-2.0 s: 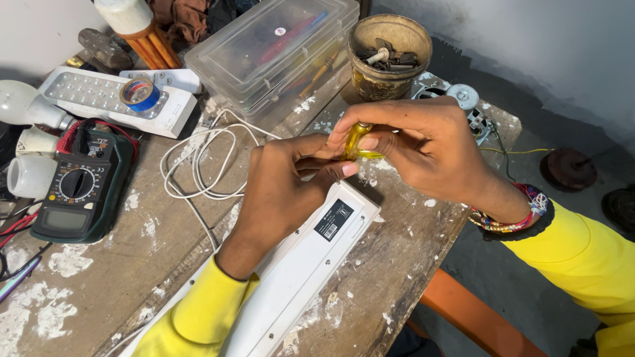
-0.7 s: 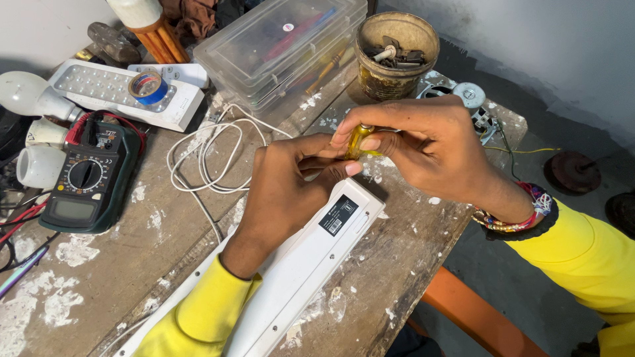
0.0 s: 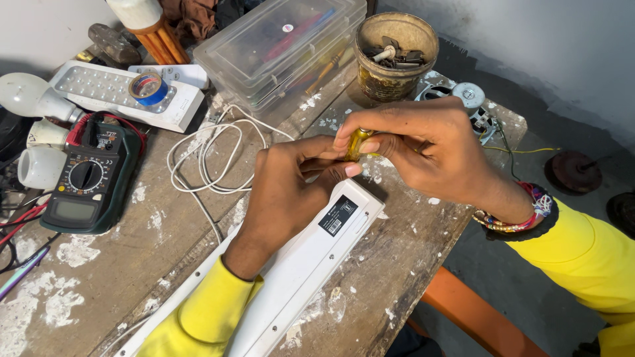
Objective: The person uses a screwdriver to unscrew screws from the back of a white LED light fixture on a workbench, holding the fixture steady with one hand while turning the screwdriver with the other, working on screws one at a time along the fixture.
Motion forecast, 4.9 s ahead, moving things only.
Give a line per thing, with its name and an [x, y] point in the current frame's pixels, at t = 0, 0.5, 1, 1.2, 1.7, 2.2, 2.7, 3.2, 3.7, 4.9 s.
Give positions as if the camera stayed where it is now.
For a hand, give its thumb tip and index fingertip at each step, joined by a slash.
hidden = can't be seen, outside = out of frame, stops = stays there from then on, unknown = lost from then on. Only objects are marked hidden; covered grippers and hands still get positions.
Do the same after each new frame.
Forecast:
small translucent yellow screwdriver: [356, 146] [356, 139] [353, 143] [352, 145] [342, 120] [314, 129] [311, 133] [305, 141] [309, 143] [313, 152]
left hand: [355, 168]/[353, 144] [363, 164]/[357, 142] [341, 163]/[355, 139] [355, 165]/[352, 138] [346, 143]/[336, 123] [325, 151]/[313, 131] [322, 156]/[312, 137] [316, 167]/[308, 150] [321, 171]/[312, 152] [326, 181]/[322, 163]
right hand: [375, 133]/[347, 126] [356, 135]/[349, 111] [371, 128]/[351, 117] [383, 124]/[348, 121] [383, 114]/[366, 81] [371, 162]/[358, 159] [361, 159]/[353, 154] [348, 175]/[342, 171] [346, 179]/[345, 171] [347, 180]/[339, 171]

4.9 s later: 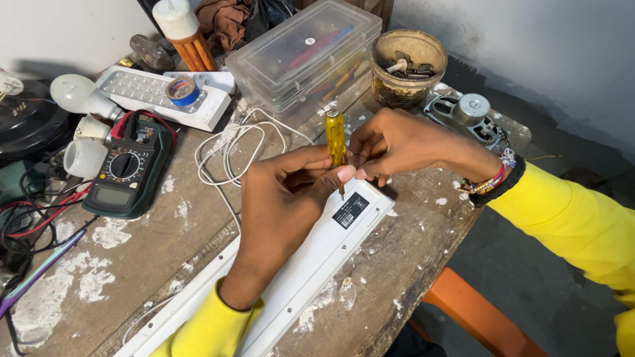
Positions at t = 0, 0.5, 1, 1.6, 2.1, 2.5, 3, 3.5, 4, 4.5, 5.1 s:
small translucent yellow screwdriver: [336, 146] [339, 136] [339, 137] [354, 127] [357, 134] [357, 137] [361, 137] [363, 147] [352, 144] [358, 147] [348, 146]
left hand: [347, 173]/[344, 157] [349, 161]/[344, 147] [349, 164]/[345, 147] [363, 150]/[357, 132] [364, 157]/[357, 137] [365, 158]/[358, 139] [367, 160]/[353, 137] [359, 165]/[367, 141] [360, 164]/[357, 140] [367, 168]/[344, 134] [357, 164]/[333, 129]
right hand: [363, 179]/[355, 171] [365, 176]/[353, 170] [355, 178]/[352, 168] [360, 139]/[345, 93] [357, 142]/[345, 108] [359, 143]/[346, 111] [358, 144]/[353, 110] [368, 146]/[348, 119] [363, 140]/[344, 116] [355, 152]/[353, 121] [358, 154]/[343, 121]

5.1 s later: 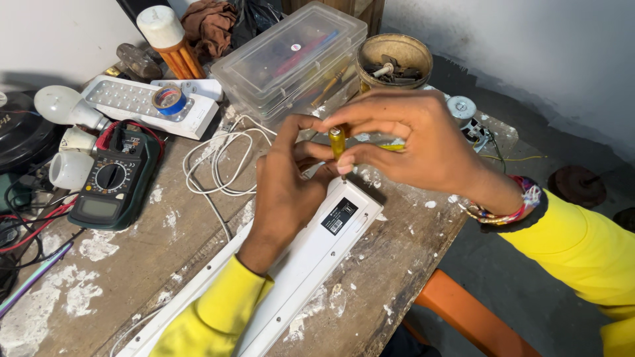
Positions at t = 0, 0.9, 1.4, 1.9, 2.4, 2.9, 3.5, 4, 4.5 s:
small translucent yellow screwdriver: [338, 148] [342, 152] [350, 151] [349, 149] [356, 149] [352, 151] [346, 146] [359, 144] [354, 148]
left hand: [348, 165]/[323, 131] [354, 166]/[330, 134] [356, 168]/[333, 135] [362, 167]/[338, 141] [343, 170]/[352, 148] [347, 171]/[358, 147] [359, 164]/[346, 149] [343, 163]/[353, 141] [349, 167]/[367, 152]
right hand: [347, 155]/[331, 122] [345, 157]/[331, 129] [351, 146]/[344, 122] [358, 152]/[328, 139] [356, 150]/[344, 134] [352, 150]/[340, 134] [354, 141]/[334, 136] [372, 143]/[346, 125] [355, 143]/[348, 120]

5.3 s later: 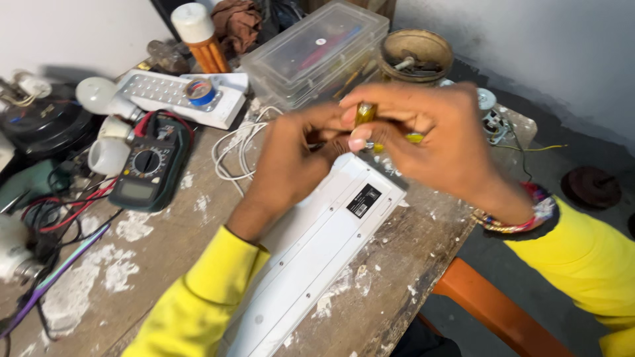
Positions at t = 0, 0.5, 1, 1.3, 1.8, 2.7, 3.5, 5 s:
small translucent yellow screwdriver: [362, 123] [303, 115] [341, 112] [338, 115] [338, 121] [340, 128] [329, 121] [330, 122]
left hand: [361, 142]/[363, 115] [307, 144]/[297, 112] [344, 136]/[334, 108] [343, 139]/[333, 114] [343, 144]/[331, 118] [342, 139]/[332, 106] [328, 138]/[315, 120] [333, 134]/[323, 121]
right hand: [363, 122]/[348, 95] [300, 121]/[284, 93] [341, 114]/[325, 93] [337, 115]/[320, 97] [341, 125]/[318, 105] [348, 126]/[325, 119] [329, 118]/[307, 109] [341, 115]/[315, 110]

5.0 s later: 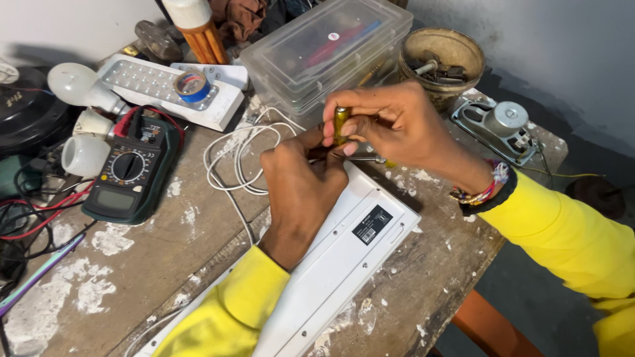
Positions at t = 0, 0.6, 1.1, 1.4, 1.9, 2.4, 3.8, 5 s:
small translucent yellow screwdriver: [340, 129] [342, 134] [339, 126] [334, 124] [288, 169] [287, 169] [280, 179] [272, 185]
left hand: [343, 142]/[332, 126] [330, 152]/[343, 129] [339, 149]/[346, 132] [341, 147]/[338, 113] [300, 193]/[287, 159] [298, 190]/[284, 157] [298, 195]/[265, 157] [281, 197]/[271, 178]
right hand: [354, 122]/[325, 115] [356, 124]/[330, 105] [341, 125]/[333, 93] [338, 126]/[319, 96] [289, 172]/[266, 146] [289, 170]/[267, 145] [279, 189]/[259, 159] [277, 186]/[250, 163]

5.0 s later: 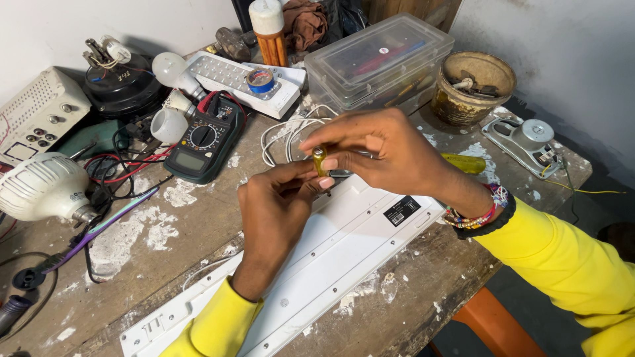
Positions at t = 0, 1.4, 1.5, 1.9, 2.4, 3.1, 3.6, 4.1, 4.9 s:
small translucent yellow screwdriver: [321, 167] [323, 162] [327, 160] [323, 166] [324, 165] [328, 155] [323, 160] [324, 157] [321, 166]
left hand: [326, 180]/[318, 164] [329, 175]/[336, 165] [330, 180]/[323, 165] [327, 178]/[335, 165] [328, 176]/[323, 167] [330, 170]/[330, 160] [329, 177]/[324, 167] [325, 177]/[330, 166] [335, 191]/[327, 176]
right hand: [328, 165]/[309, 143] [335, 149]/[309, 137] [329, 153]/[316, 134] [332, 159]/[305, 148] [325, 167]/[302, 150] [322, 152]/[315, 135] [323, 157]/[310, 153] [324, 156]/[312, 141] [325, 161]/[305, 145]

